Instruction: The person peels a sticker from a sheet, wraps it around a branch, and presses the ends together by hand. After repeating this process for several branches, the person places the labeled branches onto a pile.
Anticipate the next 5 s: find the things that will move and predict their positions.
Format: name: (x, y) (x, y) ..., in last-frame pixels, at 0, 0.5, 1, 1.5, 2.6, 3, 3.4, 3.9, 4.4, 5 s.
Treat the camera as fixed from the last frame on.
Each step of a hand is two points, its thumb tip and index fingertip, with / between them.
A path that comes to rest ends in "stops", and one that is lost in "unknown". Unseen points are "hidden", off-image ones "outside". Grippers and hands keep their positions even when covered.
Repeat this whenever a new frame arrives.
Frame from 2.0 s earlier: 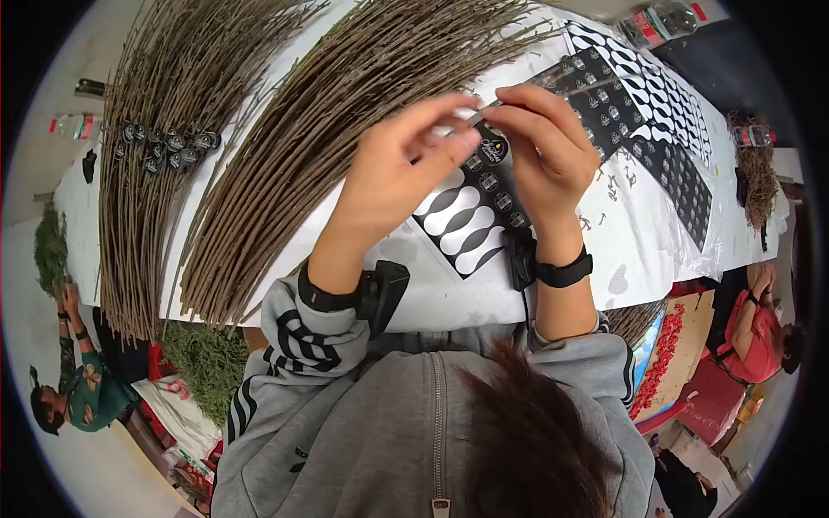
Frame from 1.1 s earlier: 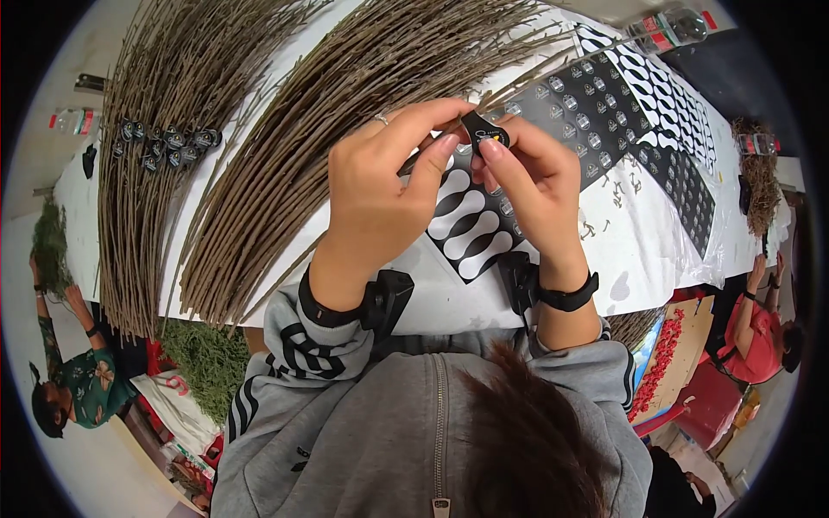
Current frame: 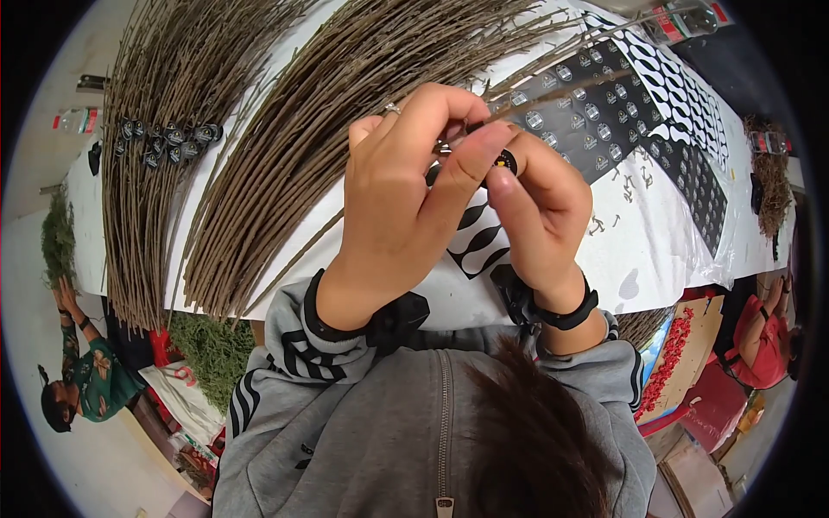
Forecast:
small bunch of thin brown branches: (469, 129) (458, 145) (449, 149) (469, 128) (451, 114) (448, 117) (450, 119) (452, 117) (451, 118) (464, 119)
black round-ended label sticker: (503, 163) (499, 174) (496, 173) (500, 144) (537, 111) (525, 99) (529, 107) (532, 108) (488, 117) (493, 128)
left hand: (489, 127)/(477, 139) (495, 127)/(476, 127) (491, 125)/(477, 123) (470, 114)/(476, 105) (433, 139)/(434, 139) (416, 128)/(411, 123) (418, 127)/(416, 123) (425, 132)/(423, 126) (446, 121)/(442, 86) (465, 157)/(476, 123)
right hand: (486, 169)/(487, 189) (496, 162)/(488, 179) (495, 164)/(480, 177) (496, 151)/(477, 152) (532, 117)/(505, 115) (526, 114)/(503, 117) (521, 112)/(500, 110) (533, 113)/(505, 103) (501, 127)/(485, 111) (496, 136)/(508, 119)

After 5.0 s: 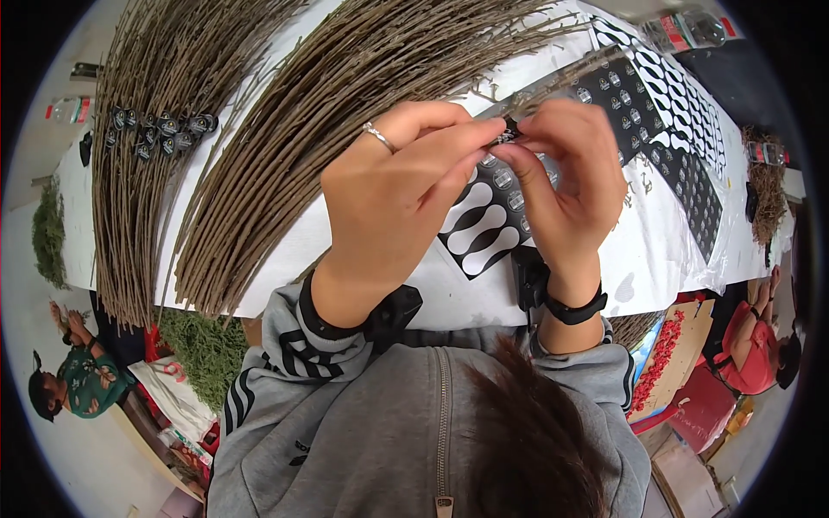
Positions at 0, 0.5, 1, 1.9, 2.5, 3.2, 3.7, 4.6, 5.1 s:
small bunch of thin brown branches: (477, 119) (474, 124) (478, 130) (454, 139) (478, 155) (478, 150) (479, 139) (87, 160) (81, 175)
black round-ended label sticker: (506, 131) (509, 141) (511, 148) (470, 135) (471, 128) (486, 134) (555, 146) (103, 107) (92, 129)
left hand: (476, 158)/(490, 124) (464, 158)/(488, 141) (468, 161)/(495, 149) (470, 136)/(476, 100) (465, 111)/(480, 122) (428, 86)/(456, 97) (361, 217)/(364, 190) (81, 206)/(77, 197) (80, 185)/(75, 168)
right hand: (507, 138)/(523, 123) (508, 152)/(526, 145) (514, 155)/(522, 145) (552, 108)/(637, 87) (518, 118)/(499, 115) (534, 111)/(513, 111) (603, 125)/(581, 70) (569, 119)/(572, 58) (572, 106)/(577, 60)

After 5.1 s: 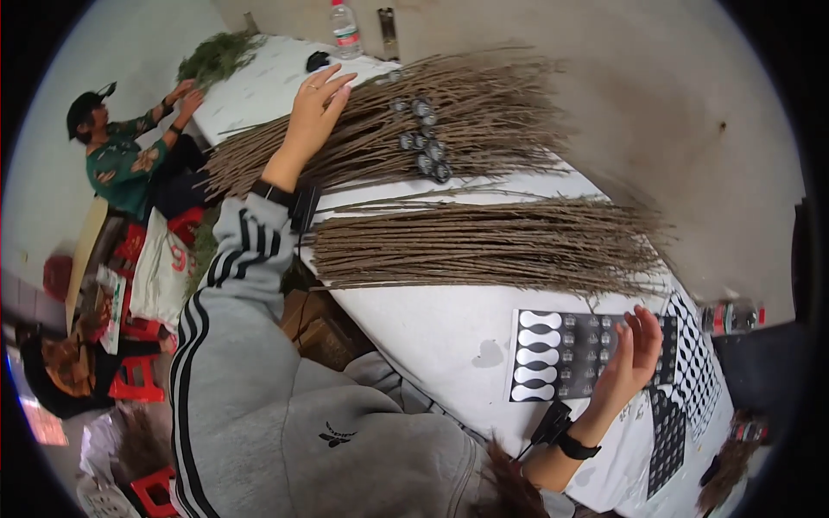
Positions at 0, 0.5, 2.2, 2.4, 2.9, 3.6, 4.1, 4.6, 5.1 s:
black round-ended label sticker with white back: hidden (571, 321) (574, 340) (570, 340) (598, 341) (621, 348) (631, 349) (640, 342) (645, 345)
left hand: (347, 90)/(352, 75) (527, 319)/(542, 307) (566, 340)/(569, 336) (555, 341)/(557, 335) (504, 295)/(520, 285) (499, 285)/(508, 280) (518, 286)/(524, 278) (518, 294)/(539, 280) (515, 267)/(526, 248)
right hand: (632, 332)/(649, 310) (573, 367)/(589, 343) (577, 351)/(581, 345) (580, 348)/(579, 345) (610, 346)/(606, 341) (636, 354)/(633, 344) (643, 357)/(639, 346) (642, 360)/(653, 346) (645, 366)/(651, 348)

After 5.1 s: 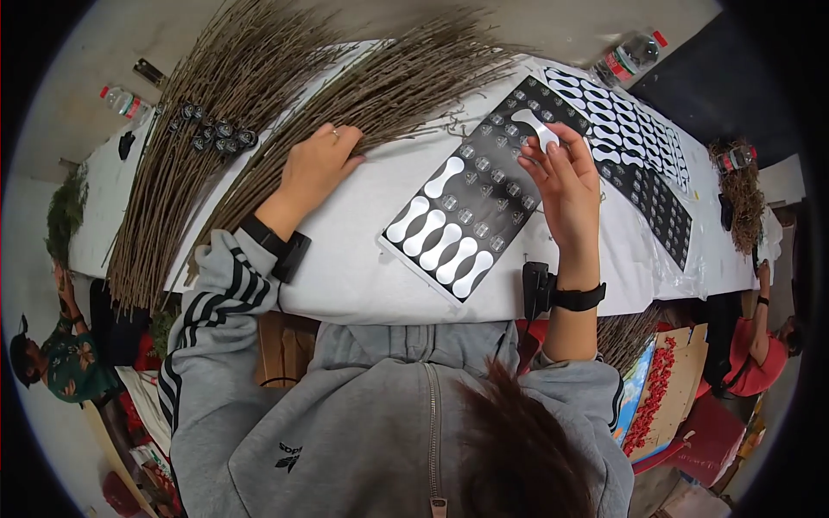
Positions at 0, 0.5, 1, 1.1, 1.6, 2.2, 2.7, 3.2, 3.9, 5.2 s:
small bunch of thin brown branches: hidden (374, 149) (385, 125) (397, 130) (429, 122) (449, 120) (428, 135) (424, 134) (425, 149) (428, 151)
black round-ended label sticker with white back: (536, 127) (551, 119) (606, 60) (614, 47) (597, 50) (504, 76) (441, 118) (432, 115) (438, 124) (444, 130)
left hand: (360, 158)/(355, 135) (381, 164)/(378, 156) (394, 116)/(404, 111) (404, 113)/(411, 107) (438, 119)/(447, 107) (452, 130)/(450, 118) (414, 103)/(431, 110) (414, 102)/(420, 108) (427, 111)/(438, 122) (427, 120)/(438, 125)
right hand: (554, 145)/(547, 125) (565, 145)/(554, 129) (608, 92)/(580, 78) (607, 86)/(575, 70) (594, 81)/(566, 61) (517, 98)/(517, 85) (455, 128)/(469, 109) (451, 132)/(454, 117) (471, 151)/(456, 142) (461, 141)/(460, 135)

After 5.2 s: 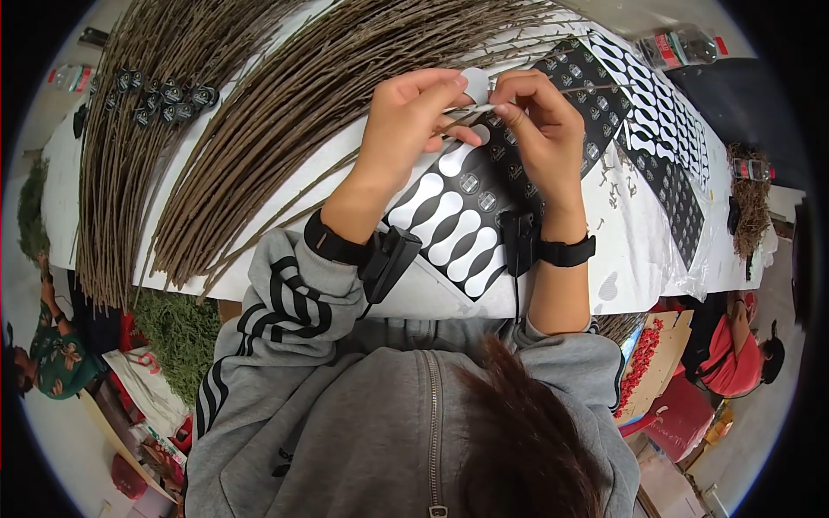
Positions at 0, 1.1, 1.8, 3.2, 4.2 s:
left hand: (456, 77)/(465, 81) (461, 82)/(475, 86) (464, 88)/(478, 85) (465, 88)/(482, 91) (468, 88)/(487, 95)
right hand: (496, 108)/(496, 101) (499, 96)/(500, 88) (497, 82)/(499, 79) stops

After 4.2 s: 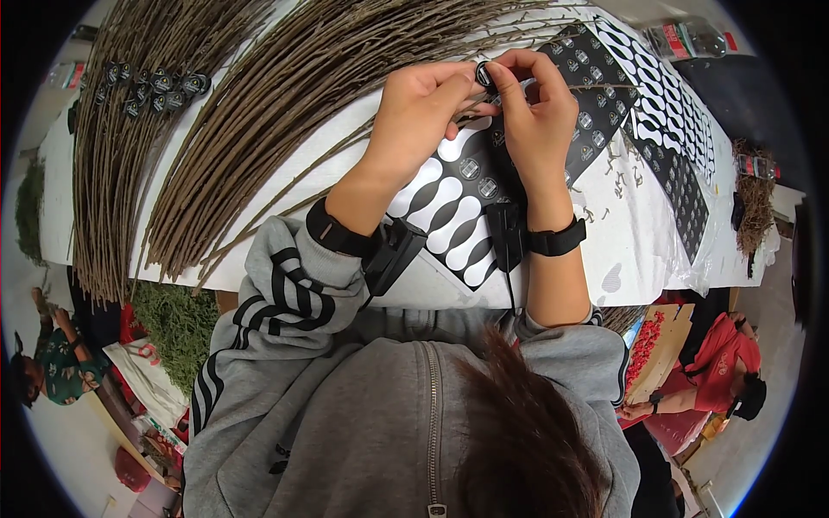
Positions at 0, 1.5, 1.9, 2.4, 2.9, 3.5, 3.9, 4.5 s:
small bunch of thin brown branches: (464, 101) (440, 78) (449, 73) (444, 61) (450, 67) (366, 26) hidden hidden
black round-ended label sticker with white back: (484, 76) (454, 49) (503, 85) (494, 79) (493, 91) (464, 61) hidden hidden
left hand: (469, 70)/(489, 78) (473, 79)/(464, 38) (463, 84)/(495, 54) (463, 75)/(473, 52) (473, 97)/(499, 70) (398, 67)/(399, 17) unknown
right hand: (495, 64)/(499, 61) (556, 55)/(548, 60) (504, 69)/(490, 110) (499, 76)/(487, 110) (503, 72)/(479, 84) (550, 73)/(507, 75) (553, 75)/(526, 69) (557, 76)/(554, 68)

